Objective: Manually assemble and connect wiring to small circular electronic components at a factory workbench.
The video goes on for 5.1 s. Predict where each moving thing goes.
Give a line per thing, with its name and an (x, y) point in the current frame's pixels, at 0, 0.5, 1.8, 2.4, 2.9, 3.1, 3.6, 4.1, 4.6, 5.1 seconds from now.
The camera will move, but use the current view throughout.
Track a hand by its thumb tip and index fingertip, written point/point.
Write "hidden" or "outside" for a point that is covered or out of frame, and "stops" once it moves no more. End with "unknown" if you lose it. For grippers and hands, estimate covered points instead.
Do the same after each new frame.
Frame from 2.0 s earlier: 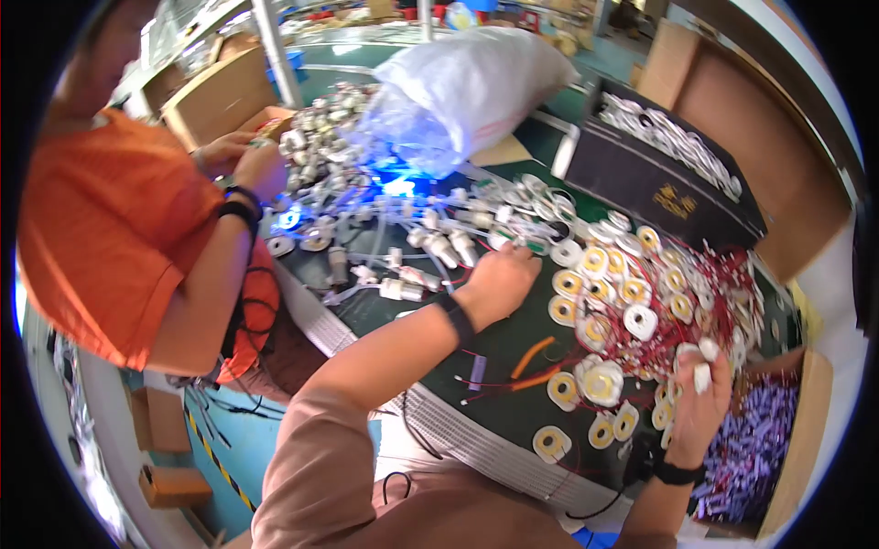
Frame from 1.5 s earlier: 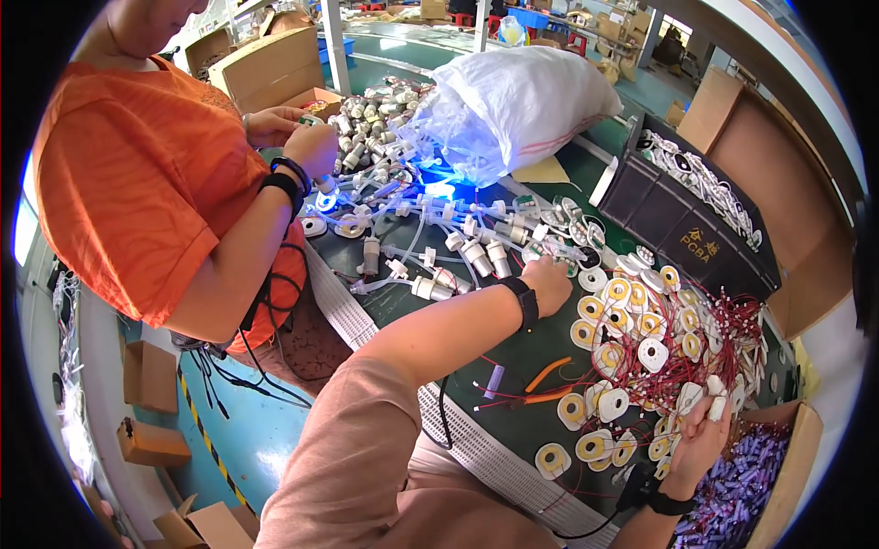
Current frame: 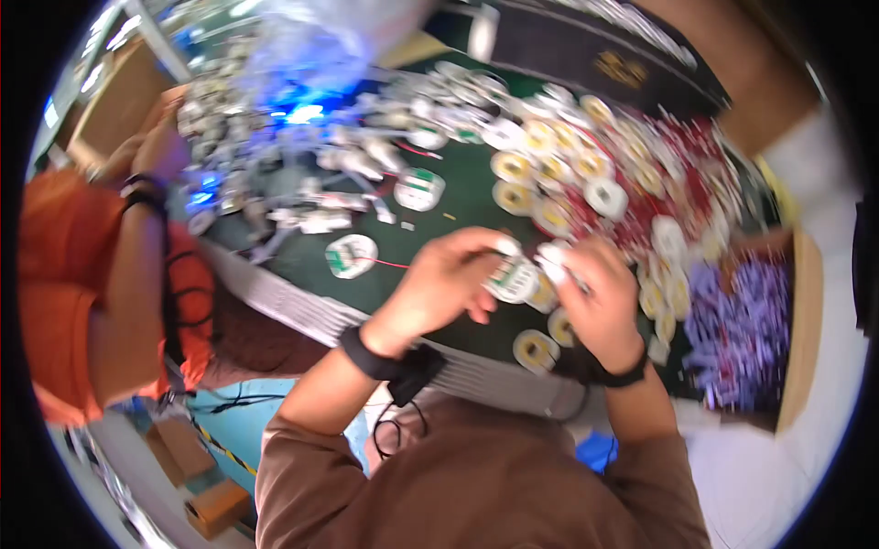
white plate with green circuit board: (511, 279) (541, 312) (523, 279) (526, 278) (529, 296) (528, 297) (523, 297) (514, 296) (515, 280) (506, 280)
left hand: (498, 259)/(511, 250) (529, 297)/(530, 294) (502, 289)/(509, 278) (505, 293)/(507, 278) (509, 301)/(515, 284) (505, 302)/(512, 286) (502, 299)/(511, 289) (497, 306)/(502, 285) (498, 293)/(504, 272) (503, 290)/(501, 267)
right hand: (561, 273)/(557, 254) (559, 300)/(559, 286) (541, 308)/(542, 288) (544, 309)/(544, 288) (549, 303)/(554, 292) (548, 303)/(553, 288) (546, 300)/(549, 283) (538, 304)/(540, 284) (535, 292)/(540, 275) (533, 287)/(535, 277)

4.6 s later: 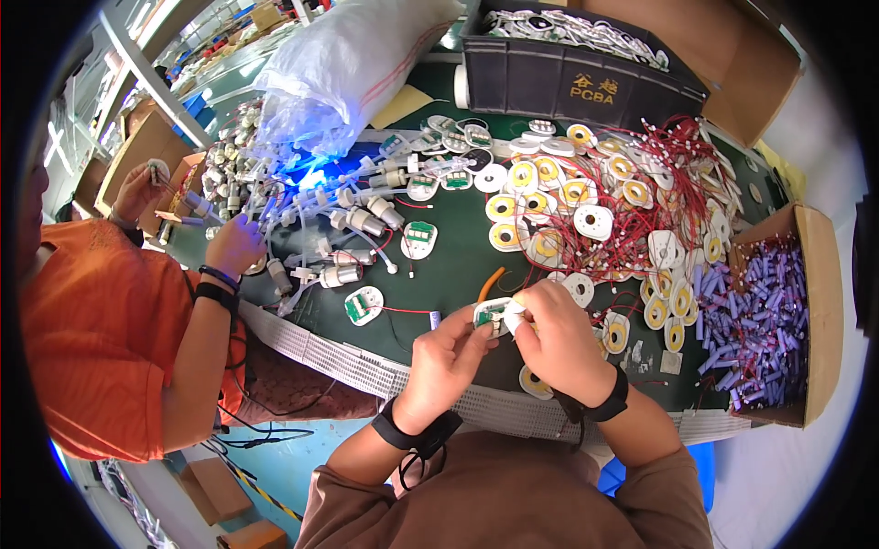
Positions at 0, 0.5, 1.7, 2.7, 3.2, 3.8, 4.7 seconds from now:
white plate with green circuit board: (496, 316) (498, 312) (506, 339) (505, 327) (476, 278) (486, 284) (524, 329)
left hand: (486, 329)/(491, 308) (491, 325)/(488, 303) (493, 342)/(501, 330) (497, 332)/(501, 325) (458, 281)/(465, 279) (466, 289)/(477, 281) (514, 340)/(523, 327)
right hand: (521, 323)/(523, 306) (521, 318)/(521, 308) (532, 342)/(535, 331) (522, 342)/(525, 325) (740, 320)/(740, 313) (776, 275)/(772, 257) (547, 336)/(545, 323)

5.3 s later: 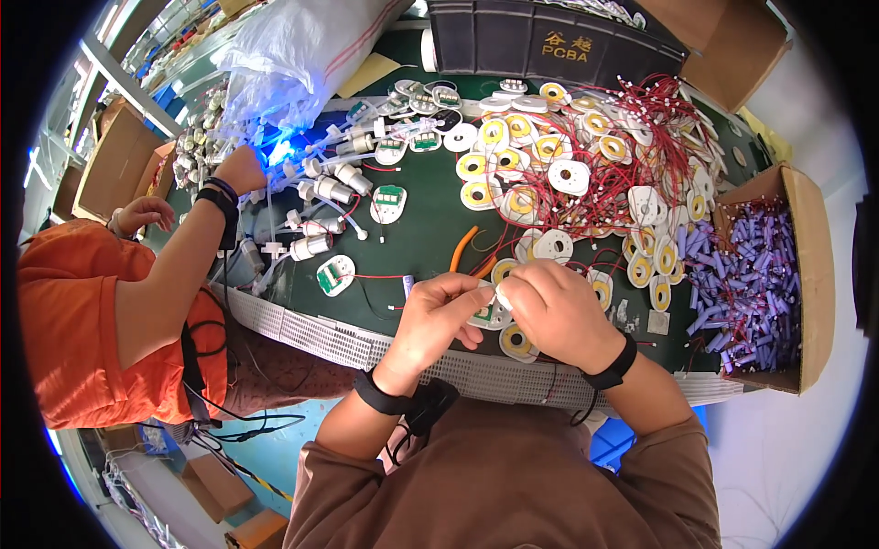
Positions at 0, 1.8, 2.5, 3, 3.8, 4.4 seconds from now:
white plate with green circuit board: (489, 310) (481, 277) (479, 266) (481, 265) (473, 260) (173, 112)
white and yellow disc with red wire: hidden hidden hidden hidden (570, 328) (315, 161)
purple battery with wire: hidden hidden hidden hidden (535, 310) (267, 142)
left hand: (486, 291)/(488, 293) (472, 292)/(473, 280) (469, 287)/(465, 273) (474, 283)/(472, 269) (458, 271)/(465, 262) (181, 134)/(183, 119)
right hand: (517, 302)/(510, 287) (509, 298)/(506, 280) (501, 293)/(502, 275) (501, 295)/(501, 272) (568, 276)/(573, 255) (632, 265)/(633, 250)

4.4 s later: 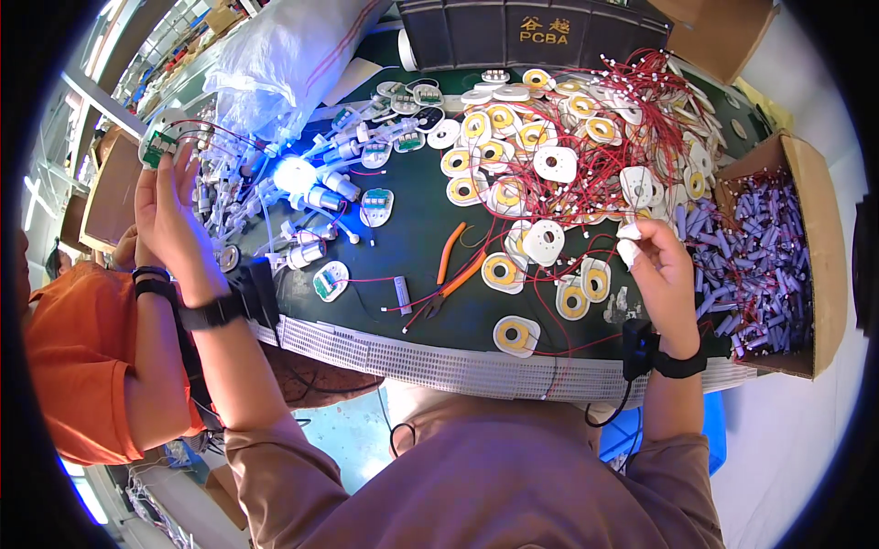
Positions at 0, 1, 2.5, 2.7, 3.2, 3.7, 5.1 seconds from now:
white plate with green circuit board: (375, 206) (375, 206) (477, 293) (475, 294) (476, 279) (478, 280) (465, 251)
white and yellow disc with red wire: (293, 176) (250, 172) stops
left hand: (169, 163)/(169, 149) (431, 290)/(431, 276) (481, 279)/(487, 269) (482, 279)/(484, 271) (464, 284)/(475, 259) (465, 289)/(474, 270) (446, 259)/(460, 249)
right hand: (625, 251)/(625, 234) (442, 294)/(422, 259) (518, 266)/(513, 253) (511, 278)/(510, 262) (511, 294)/(505, 274) (508, 295)/(503, 278) (522, 276)/(525, 238)

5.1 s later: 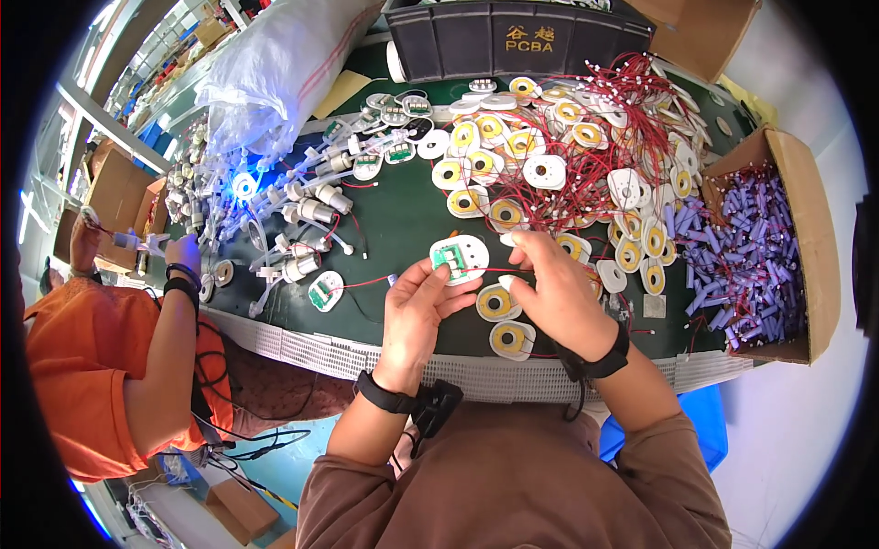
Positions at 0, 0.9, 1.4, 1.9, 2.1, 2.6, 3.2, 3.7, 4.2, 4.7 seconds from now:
white plate with green circuit board: (459, 258) (333, 228) (237, 241) (354, 204) (401, 209) (425, 223) (425, 229) (430, 236) (428, 232) (350, 227)
white and yellow disc with red wire: (497, 303) (518, 274) (350, 261) (382, 255) hidden hidden hidden hidden (393, 252) (458, 235)
orange-handled pliers: (442, 249) (442, 249) (432, 294) (525, 203) (482, 256) (471, 276) (470, 279) (468, 276) (472, 275) (513, 235)
left hand: (440, 267)/(454, 256) (319, 260)/(326, 237) (227, 284)/(234, 245) (346, 224)/(353, 206) (387, 228)/(391, 212) (413, 243)/(413, 220) (416, 249)/(413, 226) (421, 258)/(416, 237) (427, 253)/(417, 239) (342, 248)/(343, 234)
right hand: (515, 280)/(516, 243) (528, 227)/(517, 217) (462, 269)/(425, 265) (529, 209)/(512, 188) (493, 285)/(472, 263) (491, 300)/(471, 266) (487, 301)/(471, 263) (483, 303)/(467, 274) (474, 287)/(465, 276) (527, 258)/(517, 224)

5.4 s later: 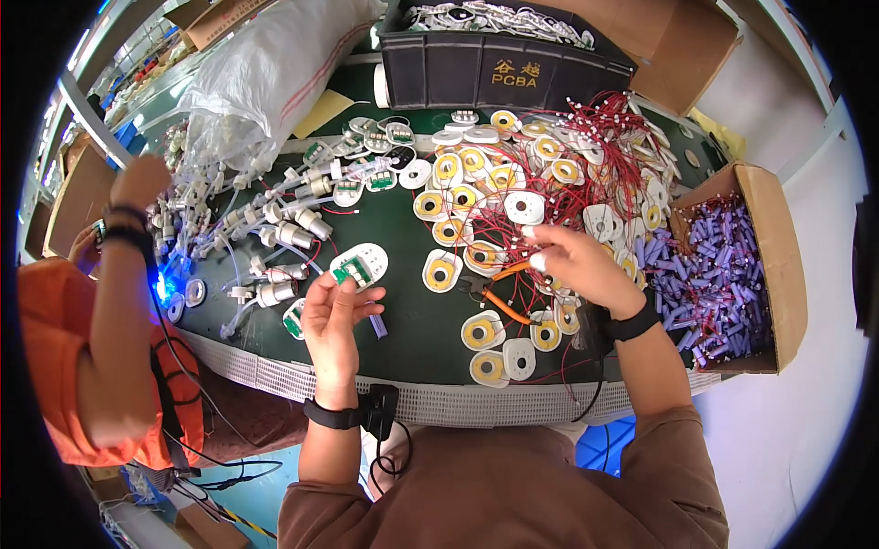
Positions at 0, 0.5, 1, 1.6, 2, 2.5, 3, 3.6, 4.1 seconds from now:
white plate with green circuit board: (357, 266) (401, 279) (401, 276) (402, 273) (480, 307) (502, 316) (505, 315) (468, 291) (476, 326)
orange-handled pliers: (497, 291) (497, 291) (497, 291) (511, 273) (491, 253) stops
white and yellow disc with red wire: hidden hidden hidden (548, 263) (572, 254) (531, 298) (484, 343) (481, 333) (483, 344)
left hand: (347, 285)/(350, 272) (383, 291)/(389, 277) unknown
right hand: (538, 270)/(530, 242) (513, 280)/(509, 276) (531, 276)/(524, 267) (601, 206)/(591, 194) (607, 172)/(586, 162) (530, 256)/(513, 241) (574, 243)/(560, 228) (497, 296)/(494, 280) (493, 305)/(495, 291)

